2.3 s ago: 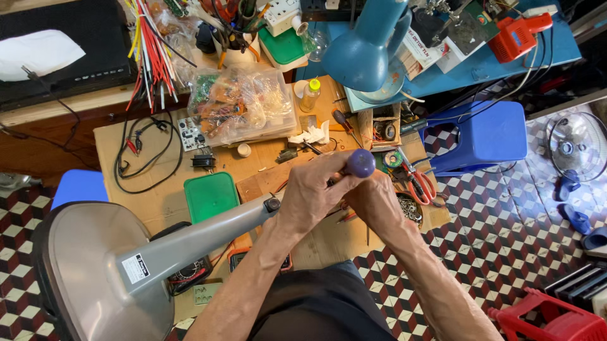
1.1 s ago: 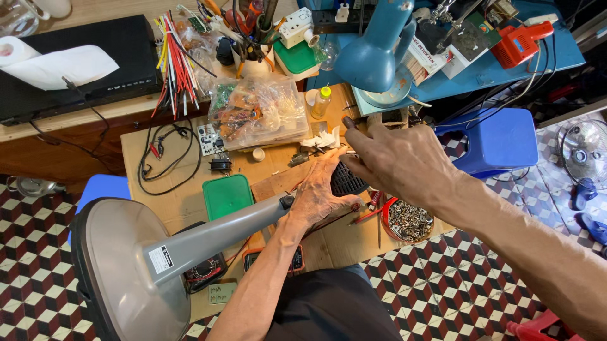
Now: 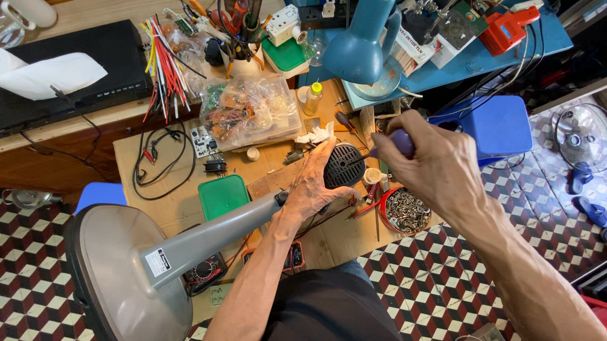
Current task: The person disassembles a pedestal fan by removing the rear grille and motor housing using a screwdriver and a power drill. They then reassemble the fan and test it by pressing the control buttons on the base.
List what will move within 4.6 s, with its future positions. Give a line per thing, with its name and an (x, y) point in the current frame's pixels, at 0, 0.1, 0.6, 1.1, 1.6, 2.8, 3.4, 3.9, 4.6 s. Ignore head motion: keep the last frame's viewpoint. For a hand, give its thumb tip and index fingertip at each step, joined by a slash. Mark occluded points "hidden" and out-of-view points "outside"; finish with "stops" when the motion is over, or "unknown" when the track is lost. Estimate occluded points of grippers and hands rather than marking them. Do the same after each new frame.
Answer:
purple-handled screwdriver: (391, 147) (411, 152) (416, 208) (388, 174) stops
yellow and black cordless drill: hidden hidden (412, 121) (412, 121) (412, 121) (472, 133) (499, 173) (553, 164) (456, 165)
long thin metal screwdriver bit: hidden hidden hidden hidden hidden hidden hidden (474, 146) (368, 156)
left hand: (354, 197)/(333, 136) (352, 196)/(332, 136) (353, 190)/(328, 137) (378, 169)/(335, 138) (375, 174)/(335, 141) (367, 177)/(329, 147) (375, 174)/(338, 145) (370, 176)/(321, 142) (361, 182)/(338, 133)
right hand: (375, 138)/(391, 134) (404, 141)/(416, 137) (423, 217)/(418, 215) (422, 161)/(420, 161) (384, 117)/(383, 110) (446, 145)/(447, 145) (482, 180)/(473, 174) (546, 191)/(554, 185) (449, 219)/(456, 192)

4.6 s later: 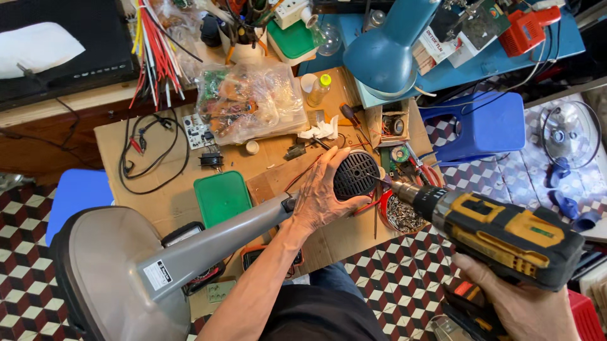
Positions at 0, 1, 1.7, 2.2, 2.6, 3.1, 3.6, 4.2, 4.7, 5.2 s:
yellow and black cordless drill: (498, 242) (431, 199) (410, 171) (410, 165) (414, 177) (402, 172) (409, 162) (438, 182) (413, 189) (365, 186)
right hand: (461, 261)/(470, 231) (457, 259)/(450, 224) (436, 237)/(423, 186) (430, 242)/(417, 179) (424, 252)/(414, 181) (425, 256)/(416, 170) (441, 249)/(428, 186) (433, 246)/(425, 221) (382, 214)/(402, 196) (373, 204)/(387, 190)

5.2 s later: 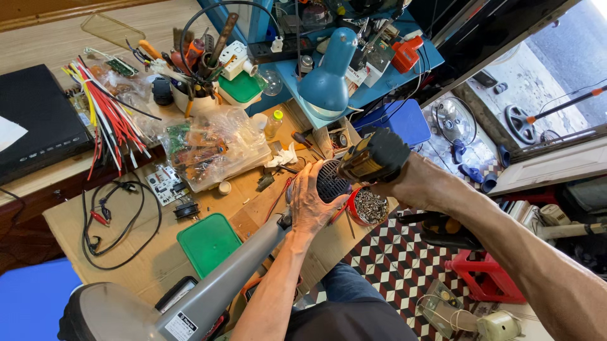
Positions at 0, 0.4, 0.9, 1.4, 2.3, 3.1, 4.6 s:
yellow and black cordless drill: (377, 159) (374, 166) (373, 164) (388, 160) (452, 187) (402, 169) (373, 187)
long thin metal screwdriver bit: hidden hidden hidden hidden (395, 160) (361, 147) (342, 171)
right hand: (366, 190)/(369, 179) (372, 197)/(375, 182) (368, 197)/(366, 171) (382, 195)/(382, 179) (434, 188)/(432, 181) (397, 168)/(391, 166) (359, 202)/(356, 201)

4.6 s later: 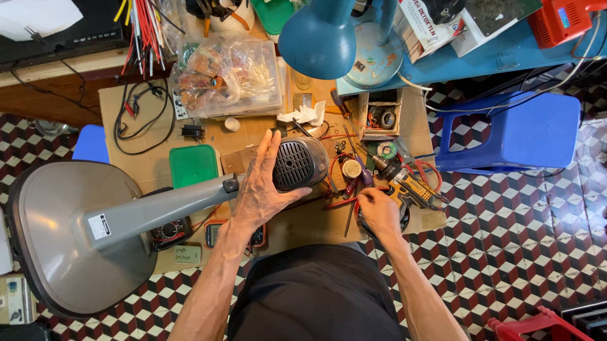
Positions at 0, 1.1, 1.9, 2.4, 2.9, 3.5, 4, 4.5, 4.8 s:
blue desk lamp: (319, 38) (319, 38) (317, 26) (298, 84) (285, 110) (274, 113) (276, 108) (291, 105) (291, 102)
long thin metal screwdriver bit: (366, 152) hidden (251, 176) (265, 175) (287, 173) hidden hidden hidden hidden
left hand: (309, 195)/(275, 132) (324, 223)/(319, 191) (234, 172)/(232, 158) (247, 164)/(239, 151) (259, 164)/(250, 155) (272, 164)/(265, 159) (269, 169)/(263, 151) (273, 165)/(270, 152) (267, 159)/(265, 150)
right hand: (364, 197)/(365, 194) (362, 206)/(365, 199) (348, 13)/outside (325, 34)/outside (335, 76)/(297, 19) (315, 86)/(286, 24) (321, 83)/(293, 20) (329, 82)/(312, 17) (331, 74)/(319, 16)

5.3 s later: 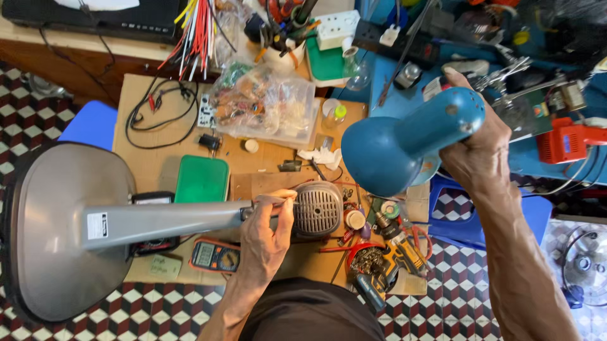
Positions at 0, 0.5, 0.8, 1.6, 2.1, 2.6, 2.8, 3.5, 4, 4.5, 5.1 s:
purple-handled screwdriver: (365, 228) (365, 228) (365, 228) (365, 228) (365, 228) (365, 228) (366, 227) (369, 224) (403, 243) (274, 216) (277, 230)
blue desk lamp: (396, 147) (401, 105) (393, 93) (410, 109) (400, 101) (391, 93) stops
long thin metal screwdriver bit: (272, 197) (276, 204) (275, 201) (269, 209) (275, 209) (264, 173) (272, 170) (272, 151) stops
left hand: (289, 203)/(285, 198) (290, 211)/(290, 201) (290, 208)/(290, 198) (287, 214)/(289, 202) (293, 217)/(295, 205) (252, 180)/(260, 171) (261, 174)/(261, 170) (254, 206)/(255, 193) (351, 235)/(348, 222) (253, 166)/(270, 159) (205, 118)/(211, 117)
right hand: (433, 114)/(445, 82) (429, 90)/(444, 51) (423, 80)/(431, 67) (437, 92)/(447, 78) (449, 114)/(482, 76) (362, 189)/(363, 190) (363, 182)/(365, 182) (365, 230)/(373, 225) (382, 241)/(389, 230) (270, 239)/(283, 214) (273, 243)/(287, 205)

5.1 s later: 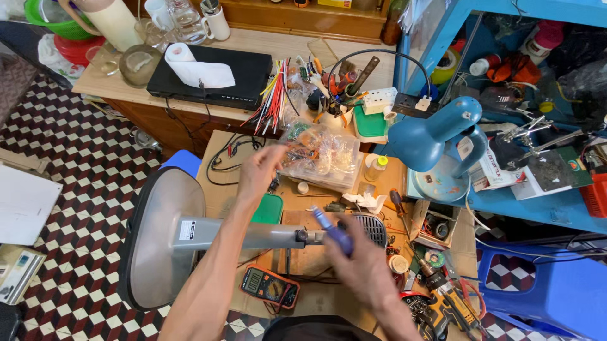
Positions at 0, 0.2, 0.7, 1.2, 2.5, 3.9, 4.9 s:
purple-handled screwdriver: (332, 230) (381, 190) (380, 199) (379, 211) (316, 191) (306, 211) (294, 204)
left hand: (277, 155)/(279, 155) (318, 195)/(315, 186) (334, 210)/(334, 199) (346, 228)/(348, 215) (358, 253)/(349, 222) (359, 259)/(347, 208) (360, 259)/(345, 207)
right hand: (328, 243)/(338, 216) (396, 195)/(391, 197) (403, 204)/(396, 208) (395, 220)/(394, 218) (366, 198)/(382, 196) (351, 226)/(366, 212) (369, 244)/(357, 229)

